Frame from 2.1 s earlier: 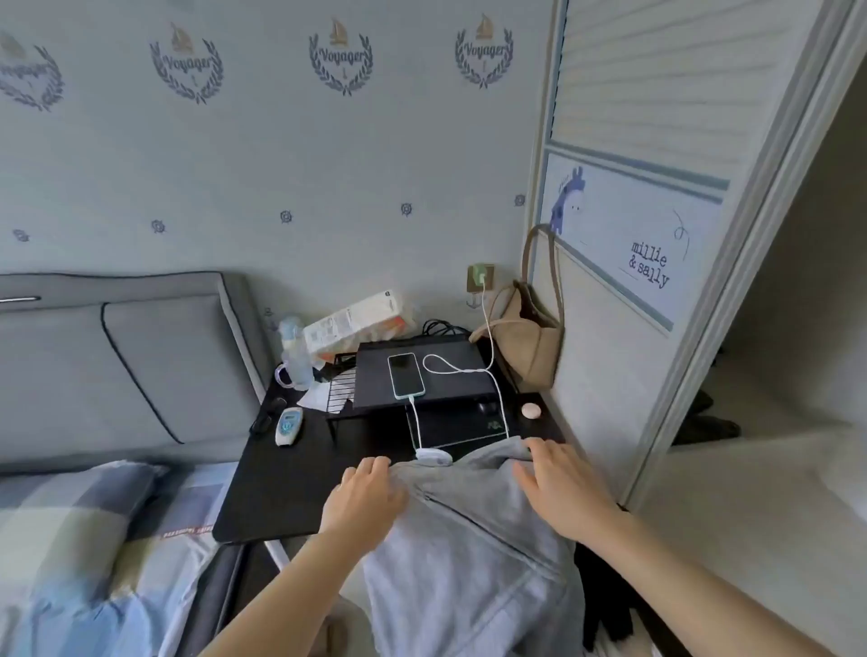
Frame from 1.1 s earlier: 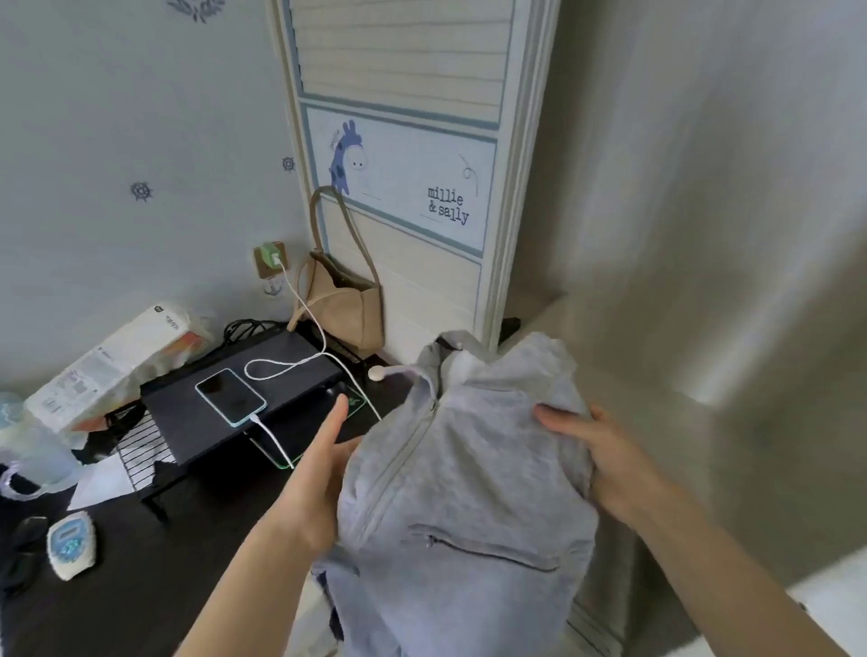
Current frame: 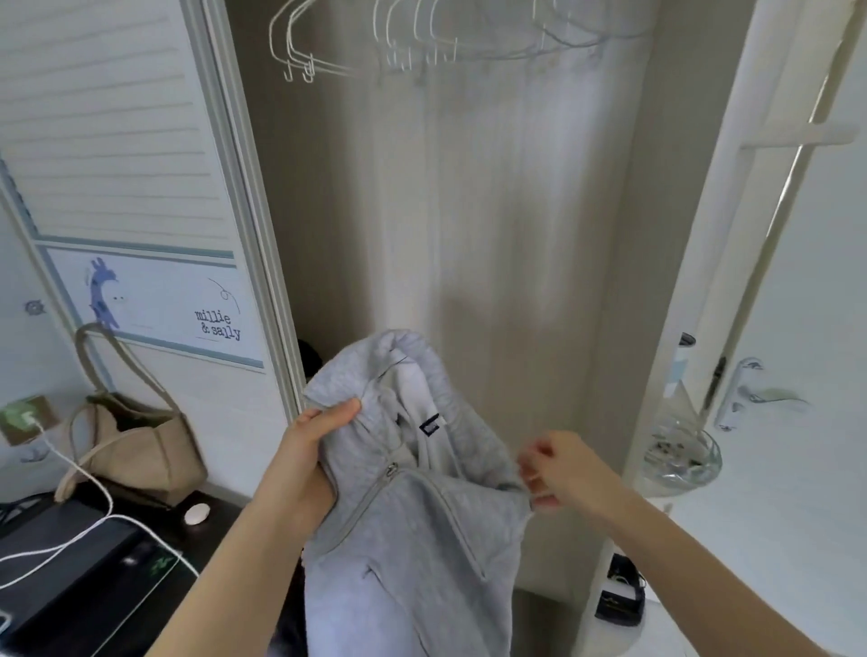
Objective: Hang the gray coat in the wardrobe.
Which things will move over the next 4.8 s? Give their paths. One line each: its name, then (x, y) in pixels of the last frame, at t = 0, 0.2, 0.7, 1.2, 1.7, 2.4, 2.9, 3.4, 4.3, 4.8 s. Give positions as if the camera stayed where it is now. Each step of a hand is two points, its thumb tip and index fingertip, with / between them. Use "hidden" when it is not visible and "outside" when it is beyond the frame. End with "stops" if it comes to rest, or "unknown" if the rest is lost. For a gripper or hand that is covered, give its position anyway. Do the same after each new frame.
gray zip-up coat: (413, 508) (410, 508) (474, 502) (481, 411) (448, 304) (416, 245) (424, 219) (416, 242) (392, 333) (397, 328)
white wire hanger: hidden hidden hidden outside outside outside outside outside (460, 199) (458, 202)
left hand: (362, 406)/(377, 398) (355, 417)/(375, 409) (366, 450)/(332, 438) (412, 384)/(388, 391) (405, 202)/(418, 214) (406, 113)/(400, 136) (424, 104)/(403, 126) (418, 131)/(401, 153) (382, 217)/(374, 223) (402, 210)/(395, 223)
right hand: (522, 451)/(524, 471) (473, 449)/(493, 451) (459, 370)/(450, 377) (492, 272)/(481, 283) (524, 166)/(509, 176) (551, 36)/(544, 51) outside outside (472, 166)/(462, 181) (498, 173)/(484, 187)

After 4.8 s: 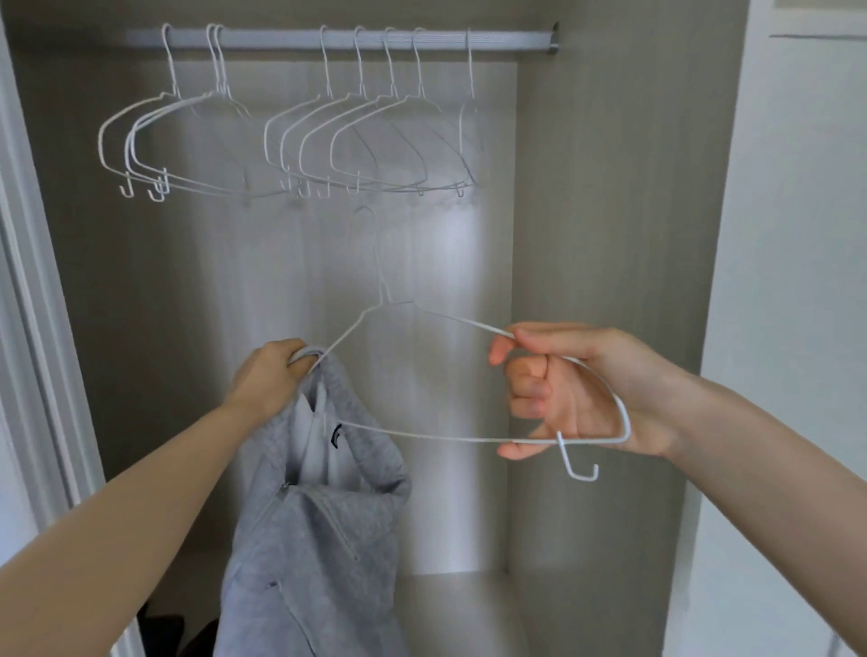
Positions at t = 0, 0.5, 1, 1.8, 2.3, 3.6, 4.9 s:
gray zip-up coat: (318, 528) (319, 477) (325, 483) (318, 453) (307, 455) (399, 458) (350, 438)
white wire hanger: (427, 366) (433, 315) (377, 356) (378, 316) (287, 288) (330, 255) (354, 246)
left hand: (308, 357)/(302, 375) (295, 267)/(297, 279) (315, 272)/(314, 291) (380, 212)/(334, 244) (267, 209)/(222, 255) (313, 237)/(259, 293) (296, 248)/(238, 278)
right hand: (511, 343)/(494, 361) (524, 278)/(516, 299) (428, 356)/(429, 377) (443, 347)/(410, 388) (444, 435)/(435, 417) (488, 294)/(463, 230) (421, 248)/(445, 286)

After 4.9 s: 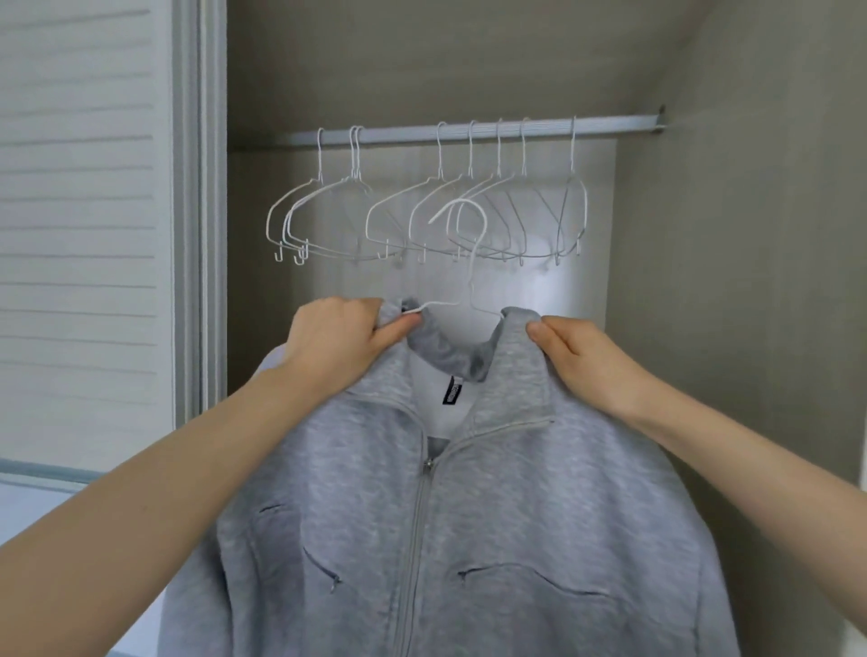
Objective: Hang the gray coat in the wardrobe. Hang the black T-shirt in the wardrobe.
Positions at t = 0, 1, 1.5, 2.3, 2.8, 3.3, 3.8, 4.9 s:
gray zip-up coat: (447, 501) (551, 466) (790, 491) (612, 341) (613, 346) (608, 375) (601, 414) hidden
white wire hanger: (467, 318) (551, 296) (665, 259) (626, 114) (610, 164) (608, 178) (608, 178) hidden
left hand: (416, 317)/(364, 339) (477, 312)/(444, 335) (619, 305)/(622, 295) (606, 297)/(604, 282) (603, 305)/(595, 297) (606, 358)/(594, 346) (568, 414)/(566, 402) unknown
right hand: (527, 321)/(549, 360) (678, 333)/(656, 361) (771, 249)/(778, 259) (635, 143)/(633, 148) (627, 194)/(628, 195) (631, 246)/(638, 211) (610, 323)/(618, 276) outside

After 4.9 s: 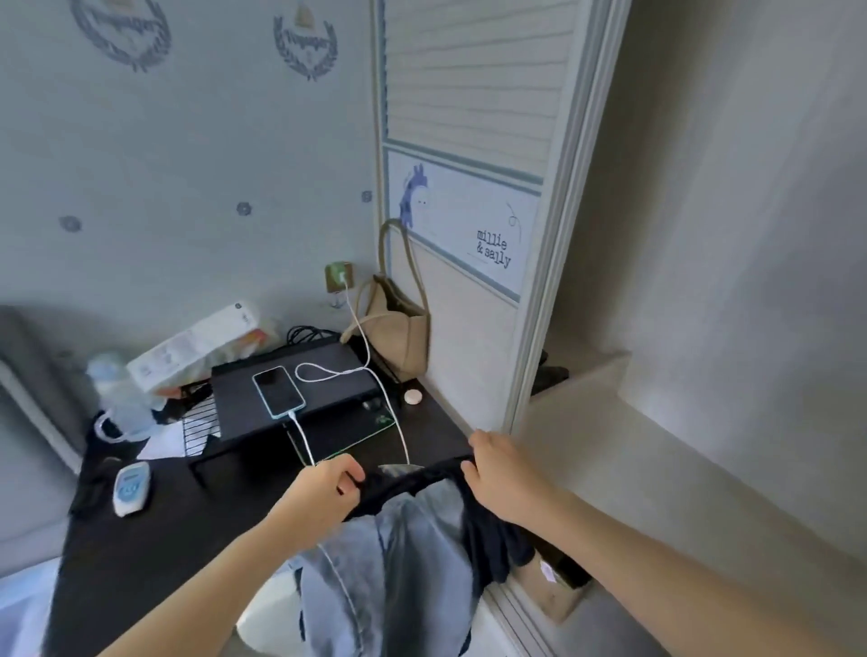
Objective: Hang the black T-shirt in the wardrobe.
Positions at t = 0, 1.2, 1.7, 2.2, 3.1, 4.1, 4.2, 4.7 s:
black T-shirt: (467, 515) (389, 498) (487, 543) (499, 564) (553, 585) (542, 525) (546, 514) (717, 646)
left hand: (348, 489)/(363, 482) (383, 407)/(390, 387) (465, 484)/(473, 508) (461, 445)/(480, 438) (519, 551)/(512, 549) (571, 399)/(596, 414) (520, 367)/(513, 407) (691, 485)/(666, 497)
right hand: (463, 455)/(473, 449) (453, 497)/(452, 497) (493, 454)/(508, 436) (544, 463)/(525, 461) (703, 423)/(681, 423) (609, 506)/(597, 516) (679, 505)/(653, 503) (720, 418)/(714, 445)

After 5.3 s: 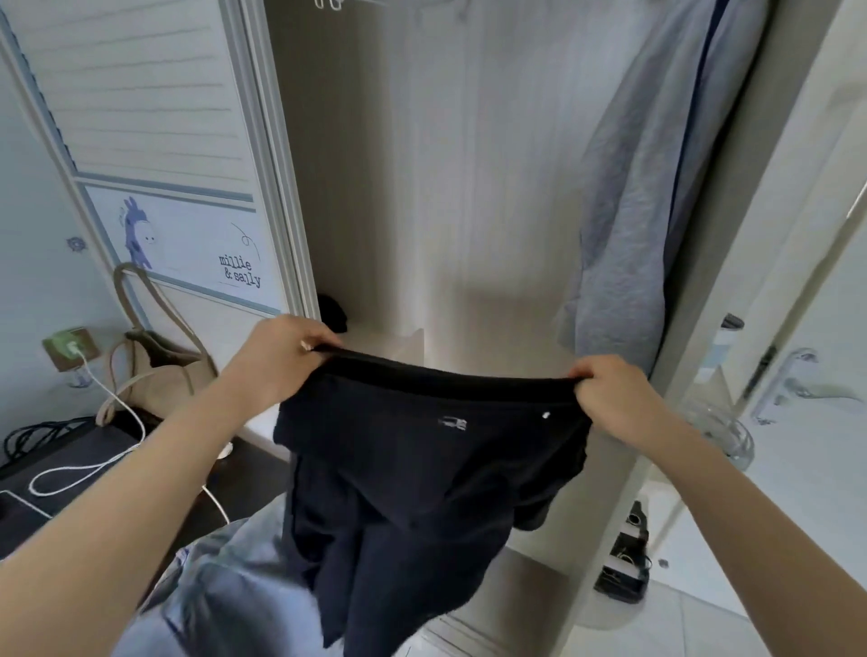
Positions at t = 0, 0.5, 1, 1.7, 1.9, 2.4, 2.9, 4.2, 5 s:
black T-shirt: (420, 481) (442, 449) (473, 329) (440, 272) (442, 262) (439, 266) (425, 216) (421, 165) (421, 168)
left hand: (326, 351)/(343, 350) (365, 374)/(375, 358) (431, 201)/(437, 216) (419, 224)/(423, 239) (429, 222)/(414, 252) (396, 178)/(402, 185) (407, 92)/(406, 97) (447, 61)/(436, 93) (444, 96)/(428, 114)
right hand: (590, 396)/(565, 401) (523, 307)/(497, 304) (499, 267)/(495, 256) (466, 154)/(465, 166) (458, 144)/(465, 159) (521, 192)/(528, 206) (520, 168)/(524, 180) outside outside

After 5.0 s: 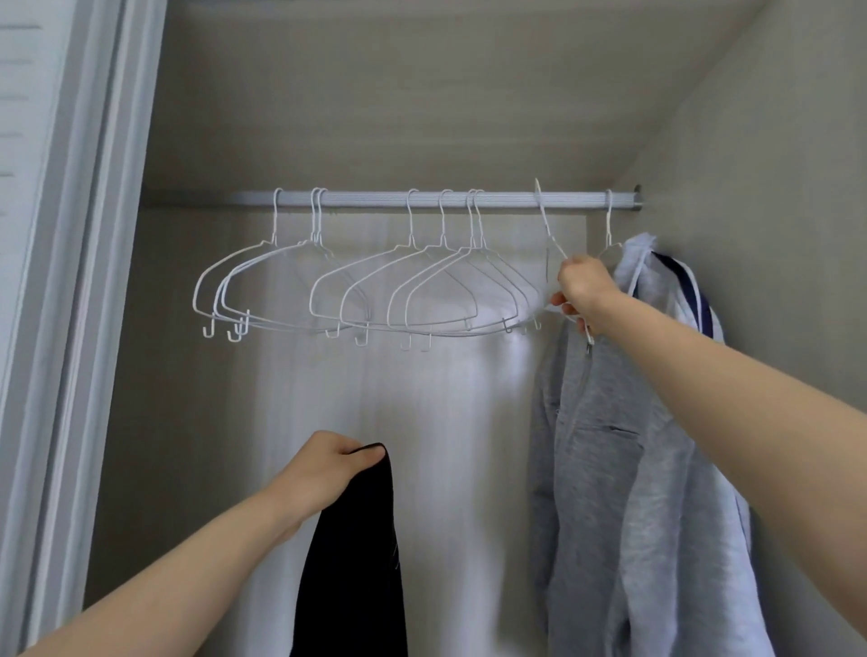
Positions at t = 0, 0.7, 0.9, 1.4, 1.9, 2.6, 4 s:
black T-shirt: (352, 562) (355, 603) (361, 622) outside outside outside (445, 649)
white wire hanger: (558, 284) (598, 329) (628, 414) (551, 554) (484, 586) (502, 502) (445, 446)
left hand: (382, 449)/(363, 476) (381, 439)/(375, 468) (386, 442)/(383, 468) (382, 457)/(373, 487) (437, 461)/(419, 489) (462, 411)/(442, 444) (359, 455)/(353, 468)
right hand: (573, 271)/(561, 272) (635, 374)/(619, 401) (718, 476)/(704, 521) (694, 589)/outside (585, 608)/outside (513, 652)/(475, 637) (593, 503)/(592, 532)

